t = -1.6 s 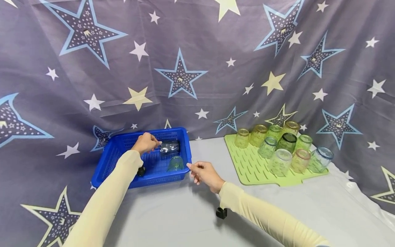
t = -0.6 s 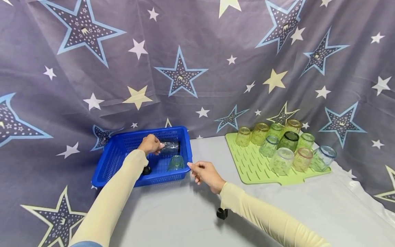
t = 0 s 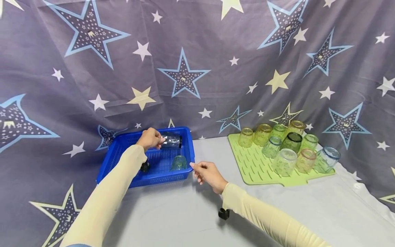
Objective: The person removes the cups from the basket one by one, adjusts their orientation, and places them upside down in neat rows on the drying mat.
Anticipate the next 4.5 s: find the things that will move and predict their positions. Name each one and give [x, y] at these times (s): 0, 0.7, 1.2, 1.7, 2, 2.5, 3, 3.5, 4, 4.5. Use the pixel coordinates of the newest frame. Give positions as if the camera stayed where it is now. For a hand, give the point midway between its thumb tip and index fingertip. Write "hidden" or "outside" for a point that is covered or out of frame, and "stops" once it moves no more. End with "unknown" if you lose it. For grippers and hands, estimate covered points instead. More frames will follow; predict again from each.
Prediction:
smoky gray glass cup: [172, 141] [172, 142] [176, 149] [184, 150] [189, 148] [205, 145] [218, 147] [232, 149] [244, 148] [249, 150]
left hand: [159, 141] [160, 142] [163, 149] [168, 153] [174, 154] [187, 169] [185, 171] stops
right hand: [187, 167] [187, 167] [189, 159] [188, 149] [193, 146] [206, 141] [218, 141] [231, 142] [243, 142] [246, 143]

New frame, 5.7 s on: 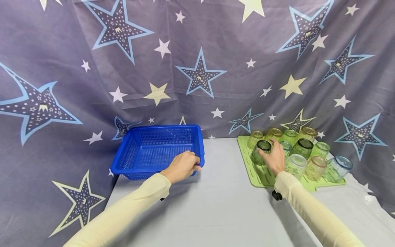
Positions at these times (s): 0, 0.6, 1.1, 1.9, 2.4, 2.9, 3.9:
left hand: [195, 167] [193, 162] [184, 150] [174, 151] [176, 161] [176, 164] [172, 154]
right hand: [259, 143] [257, 140] [222, 157] [197, 165] stops

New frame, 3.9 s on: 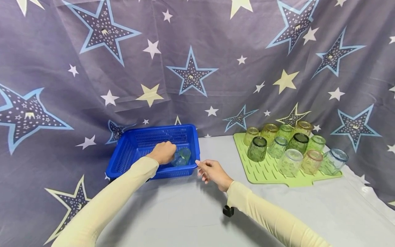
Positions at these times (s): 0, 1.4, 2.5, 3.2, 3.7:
pale green clear glass cup: [181, 157] [191, 150] [206, 154] [230, 159] [255, 164]
left hand: [167, 155] [178, 154] [190, 166] stops
right hand: [191, 165] [196, 160] [208, 151] [230, 153] [253, 156]

